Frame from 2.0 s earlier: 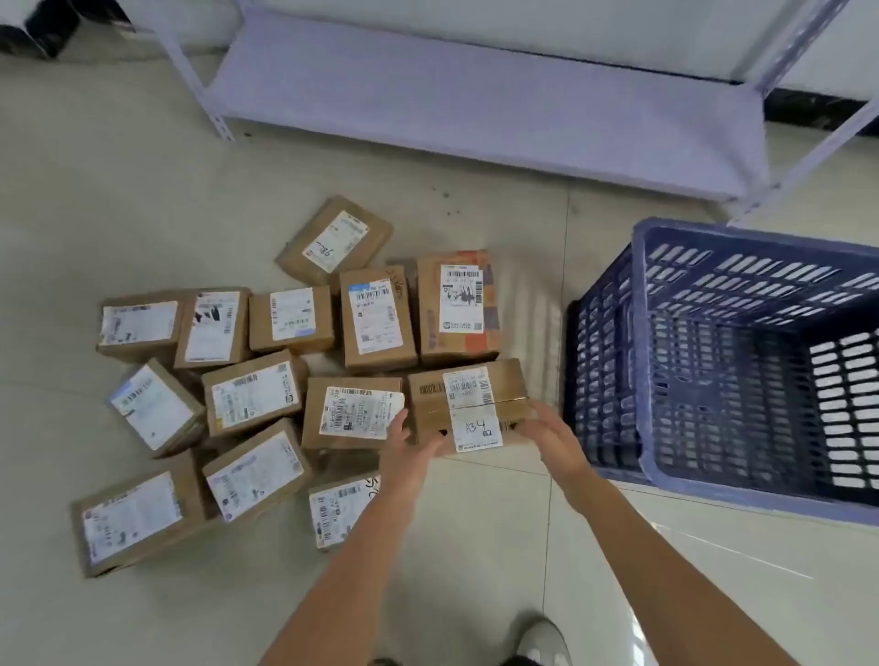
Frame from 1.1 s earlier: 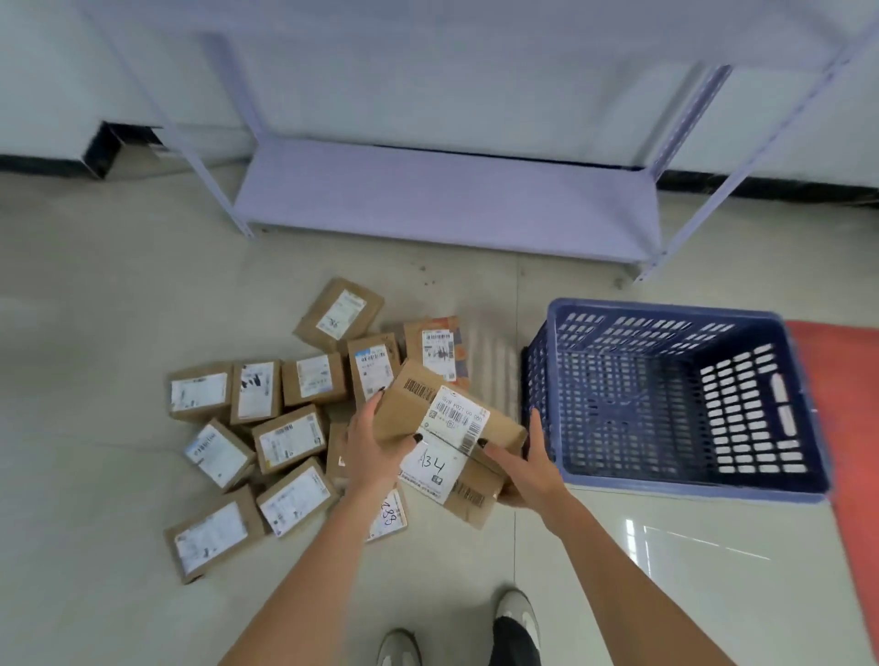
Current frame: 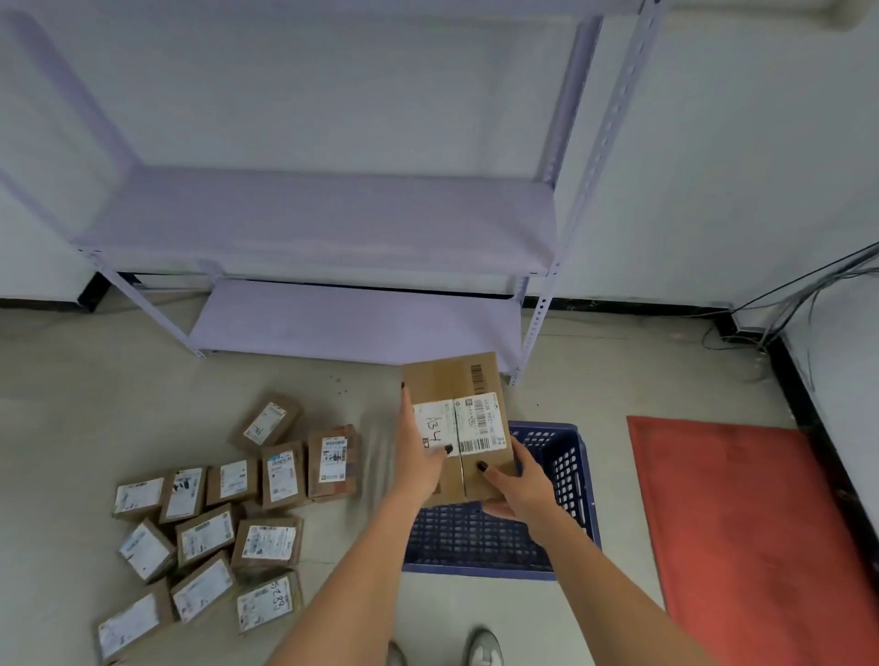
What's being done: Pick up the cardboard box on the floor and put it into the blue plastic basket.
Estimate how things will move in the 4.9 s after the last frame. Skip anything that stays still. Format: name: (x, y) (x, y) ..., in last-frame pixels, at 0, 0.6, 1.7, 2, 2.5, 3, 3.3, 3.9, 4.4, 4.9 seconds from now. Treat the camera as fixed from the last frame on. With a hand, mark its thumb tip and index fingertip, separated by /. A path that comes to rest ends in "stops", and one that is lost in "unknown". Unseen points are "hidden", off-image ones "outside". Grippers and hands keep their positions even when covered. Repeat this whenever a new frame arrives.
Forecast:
cardboard box marked 134: (457, 427) (455, 488) (438, 478) stops
left hand: (447, 448)/(404, 386) (449, 500)/(429, 472) (429, 491)/(422, 472) (437, 475)/(431, 454) (386, 473)/(359, 437) (197, 477)/(175, 435) (82, 507)/(81, 463) (185, 497)/(184, 464) (298, 487)/(289, 467) (321, 479)/(308, 458)
right hand: (481, 468)/(504, 438) (467, 510)/(486, 496) (451, 499)/(468, 481) (446, 484)/(459, 464) (412, 468)/(443, 424) (244, 465)/(298, 402) (145, 513)/(211, 450) (214, 511)/(223, 485) (316, 495)/(334, 476) (334, 485)/(347, 471)

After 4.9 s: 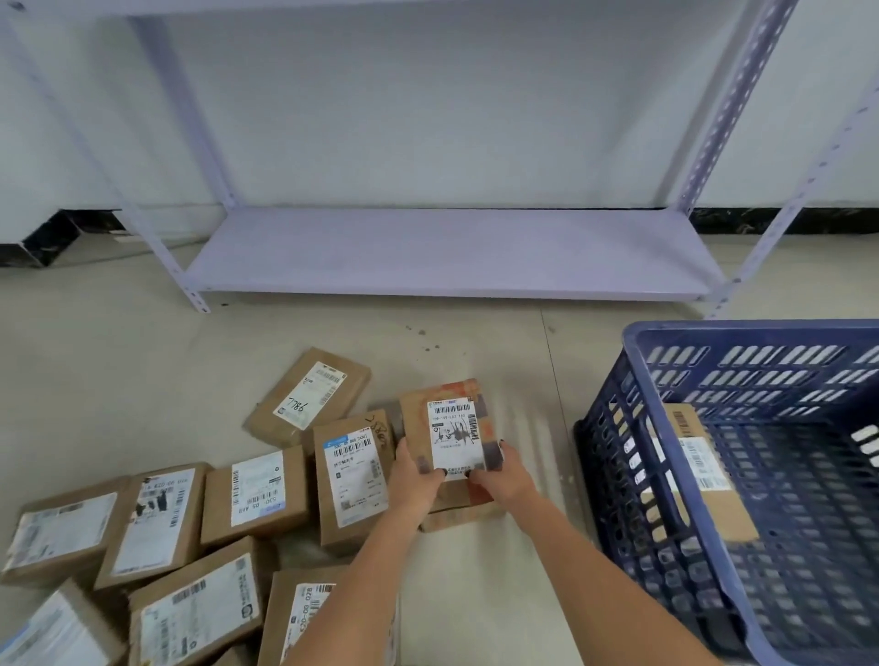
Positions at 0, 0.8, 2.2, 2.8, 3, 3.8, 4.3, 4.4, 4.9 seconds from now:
cardboard box with orange pattern: (450, 434) (476, 359) outside (716, 437) (708, 430) stops
left hand: (442, 471)/(406, 434) (461, 417)/(434, 378) outside (730, 490)/(664, 437) (703, 467)/(671, 426) (819, 412)/(761, 382) outside/(804, 293) outside/(763, 303) (445, 499)/(365, 402)
right hand: (470, 481)/(485, 456) (502, 421)/(536, 379) outside (758, 506)/(765, 473) (732, 496)/(753, 464) (874, 462)/(851, 402) outside outside (621, 465)/(621, 350)

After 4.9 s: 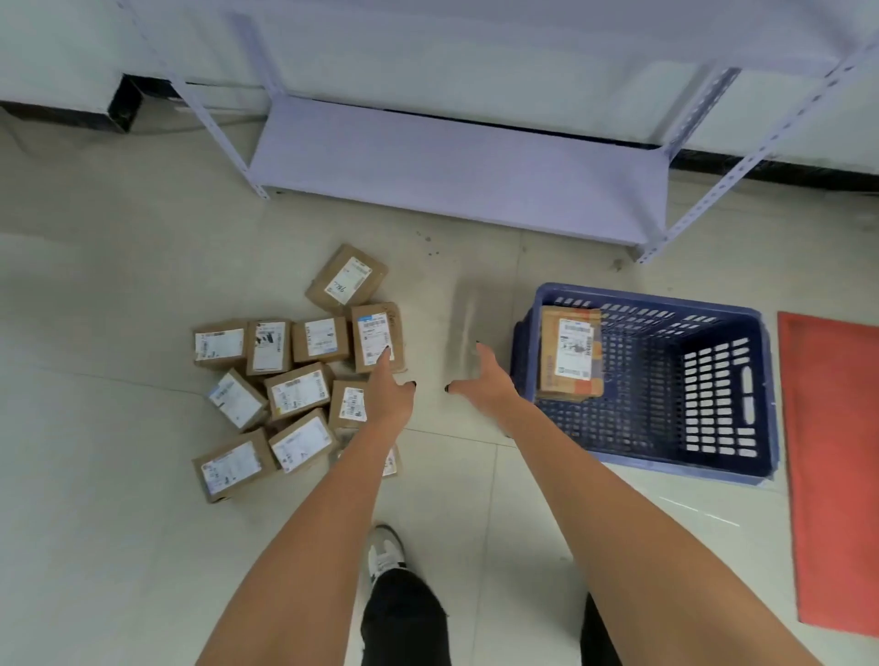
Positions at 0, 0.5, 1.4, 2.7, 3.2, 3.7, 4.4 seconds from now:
cardboard box with blue-cornered label and handwriting: (375, 336) (375, 336) (375, 336) (480, 314) (667, 348) (660, 368) (616, 357)
left hand: (406, 383)/(385, 347) (297, 408)/(283, 383) (361, 361)/(349, 346) (466, 344)/(446, 318) (657, 377)/(629, 348) (649, 394)/(630, 362) (623, 382)/(607, 356)
right hand: (448, 385)/(478, 342) (330, 405)/(360, 364) (374, 361)/(390, 342) (477, 354)/(497, 334) (683, 377)/(691, 365) (670, 396)/(683, 386) (619, 383)/(638, 372)

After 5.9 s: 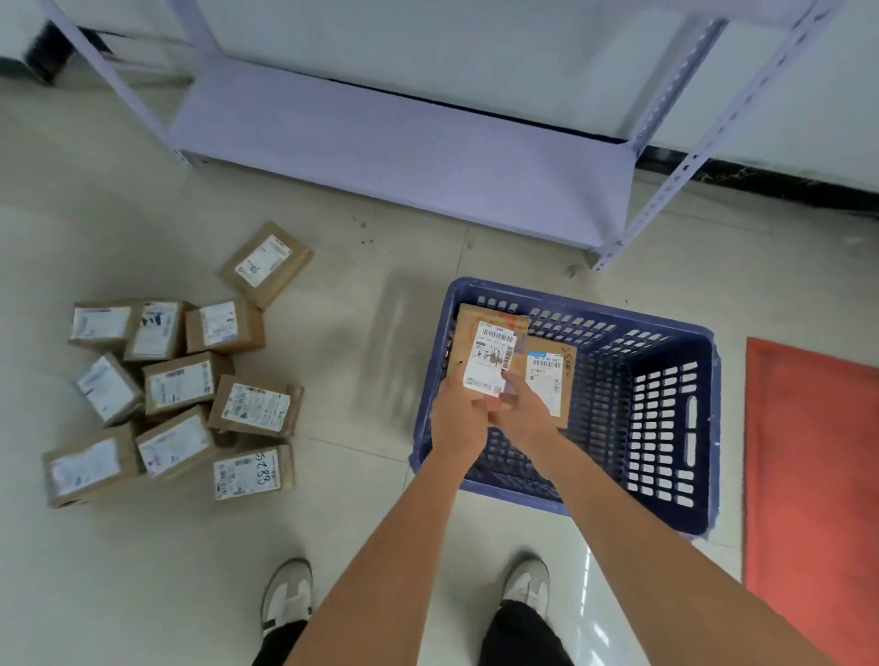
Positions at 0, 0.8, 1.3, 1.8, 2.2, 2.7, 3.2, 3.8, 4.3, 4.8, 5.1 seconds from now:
cardboard box with yellow-cornered label: (180, 383) (180, 383) (180, 383) (183, 384) (159, 381) (231, 348) (504, 380) (644, 421) (620, 402) (599, 384) (599, 381)
left hand: (479, 388)/(473, 359) (94, 445)/(91, 411) (123, 431)/(113, 413) (163, 404)/(146, 394) (132, 401)/(113, 384) (187, 357)/(178, 321) (482, 370)/(485, 319) (630, 408)/(637, 366) (617, 405)/(598, 356) (597, 405)/(589, 377) (598, 406)/(596, 382)
right hand: (476, 410)/(494, 374) (136, 432)/(172, 377) (162, 418)/(192, 381) (195, 382)/(204, 370) (171, 387)/(200, 357) (247, 372)/(288, 327) (530, 416)/(547, 384) (654, 464)/(667, 438) (626, 438)/(644, 424) (598, 411)/(620, 405) (594, 409)/(621, 404)

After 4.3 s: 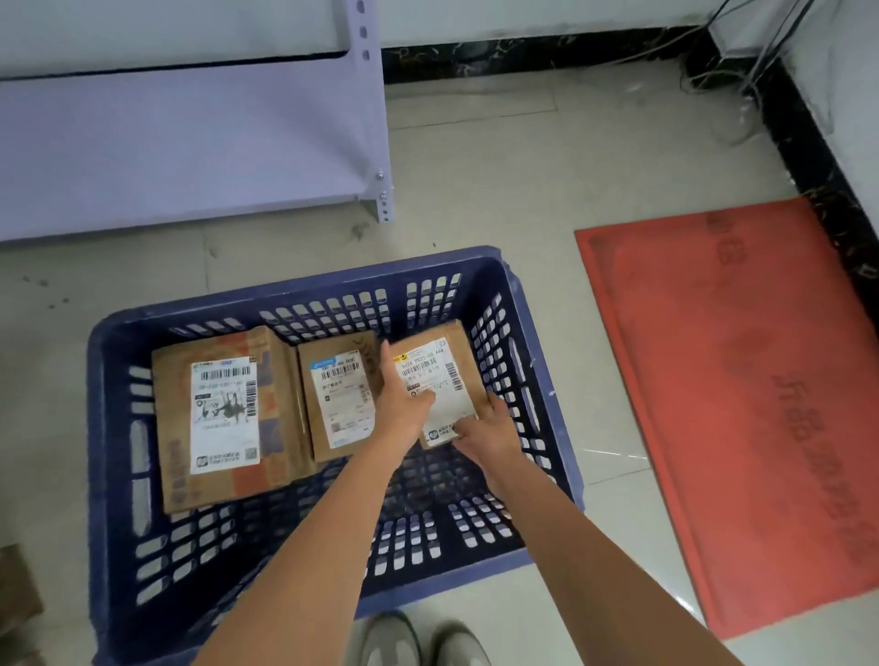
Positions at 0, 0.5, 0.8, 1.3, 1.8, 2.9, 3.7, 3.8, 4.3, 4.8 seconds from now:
cardboard box with yellow-cornered label: (435, 384) (420, 364) stops
left hand: (428, 393)/(381, 337) (421, 395)/(402, 362) (420, 397)/(412, 365) (317, 423)/(311, 372) outside outside outside outside outside outside
right hand: (456, 430)/(482, 394) (430, 399)/(461, 376) (424, 399)/(461, 374) (365, 414)/(408, 337) (44, 518)/(150, 355) outside outside outside outside outside

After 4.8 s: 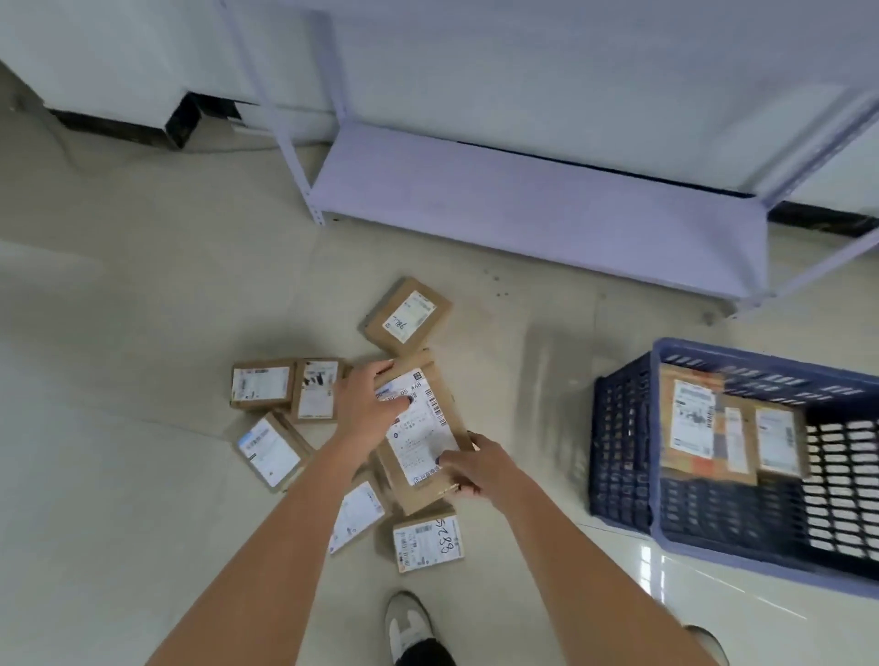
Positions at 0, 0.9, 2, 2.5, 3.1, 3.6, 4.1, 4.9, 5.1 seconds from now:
long cardboard box with white label: (416, 430) (851, 458) (750, 425) (751, 428) (751, 428) (751, 428) (751, 428) hidden hidden
left hand: (408, 401)/(391, 362) (873, 449)/(824, 410) (753, 457)/(737, 419) (783, 453)/(756, 420) (766, 481)/(726, 438) (518, 480)/(490, 436) (391, 561)/(369, 526) (408, 490)/(390, 472) (407, 497)/(391, 470)
right hand: (437, 461)/(454, 438) outside/(862, 468) (782, 472)/(779, 449) (851, 485)/(838, 459) (774, 494)/(763, 456) (555, 485)/(564, 447) (426, 561)/(437, 525) (441, 486)/(456, 463) (444, 483)/(457, 463)

